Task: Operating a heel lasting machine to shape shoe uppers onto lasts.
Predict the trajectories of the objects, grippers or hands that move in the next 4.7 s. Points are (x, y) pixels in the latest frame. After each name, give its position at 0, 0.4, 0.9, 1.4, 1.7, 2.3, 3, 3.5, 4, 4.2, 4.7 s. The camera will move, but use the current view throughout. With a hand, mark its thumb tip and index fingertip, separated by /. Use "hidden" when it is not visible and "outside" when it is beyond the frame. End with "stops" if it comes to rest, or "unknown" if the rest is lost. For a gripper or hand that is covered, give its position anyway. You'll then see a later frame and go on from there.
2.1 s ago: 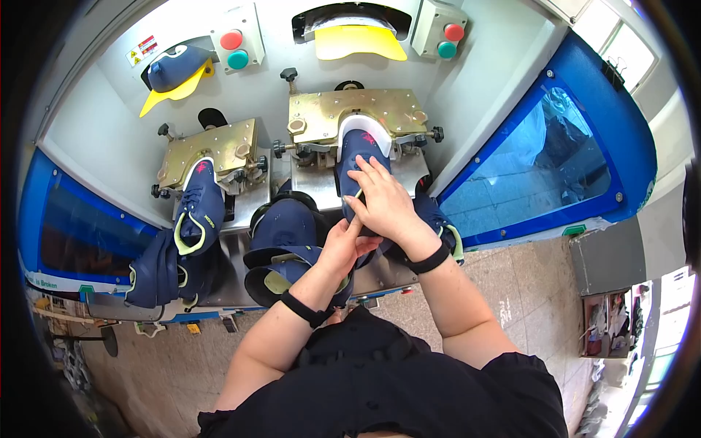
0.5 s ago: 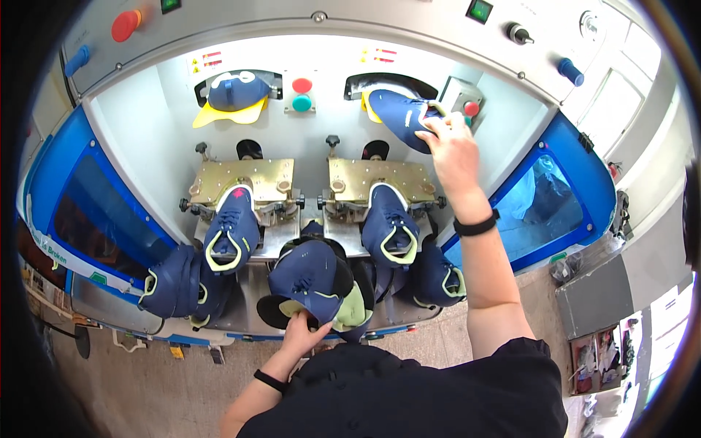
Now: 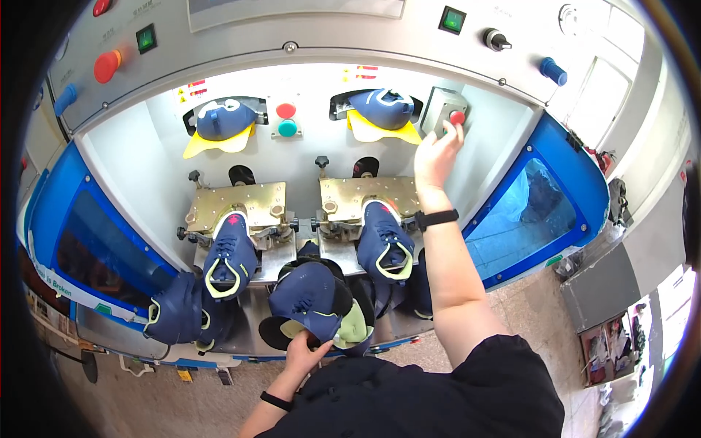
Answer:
navy shoe upper with black and lime inside: (307, 300) (305, 300) (323, 309) (323, 327) (301, 345) (314, 318) (306, 323) stops
left hand: (331, 344)/(317, 331) (328, 344)/(323, 334) (353, 358)/(346, 339) (334, 373)/(317, 346) (331, 354)/(313, 342) (349, 341)/(337, 328) (291, 360)/(285, 362) (243, 356)/(241, 356) (242, 349)/(242, 337) (254, 342)/(259, 332) (228, 306)/(250, 305)
right hand: (425, 133)/(439, 123) (430, 202)/(426, 192) (361, 337)/(370, 332) (384, 318)/(375, 329) (369, 324)/(360, 331) (362, 345)/(363, 318) (315, 349)/(307, 350) (247, 354)/(235, 356) (236, 374)/(227, 369) (238, 329)/(231, 316) (234, 296)/(239, 283)

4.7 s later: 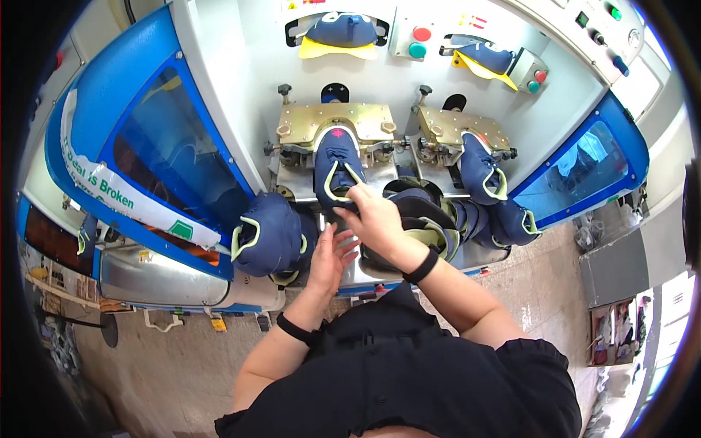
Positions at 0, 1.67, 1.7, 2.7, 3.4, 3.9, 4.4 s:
navy shoe upper with lime lining: (482, 170) (482, 170) (482, 170) (482, 170) (482, 170) (527, 198) (493, 232)
navy shoe upper with lime lining: (338, 170) (379, 217) (388, 223) (464, 166) (428, 147) (458, 175) (450, 215)
stack of navy shoe uppers: (513, 222) (513, 222) (513, 222) (513, 222) (513, 222) (513, 222) (515, 242)
left hand: (327, 227)/(344, 228) (362, 263)/(364, 236) (367, 268)/(371, 240) (472, 174)/(458, 177) (442, 165)/(448, 169) (481, 206)/(491, 202) (468, 220)/(473, 224)
right hand: (341, 213)/(349, 198) (418, 223)/(402, 214) (435, 217)/(417, 204) (478, 273)/(477, 270) (498, 256)/(488, 255) (498, 246)/(490, 243) (507, 229)/(491, 223)

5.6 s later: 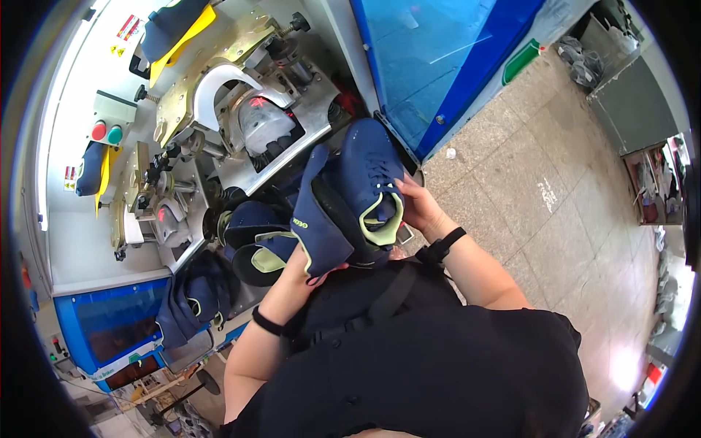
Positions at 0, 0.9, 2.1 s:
navy shoe upper with lime lining: (320, 219) (349, 204) outside
stack of navy shoe uppers: (370, 243) hidden outside
left hand: (335, 255)/(339, 232) (346, 282)/(334, 258) outside
right hand: (395, 182)/(382, 167) (382, 228)/(376, 190) outside

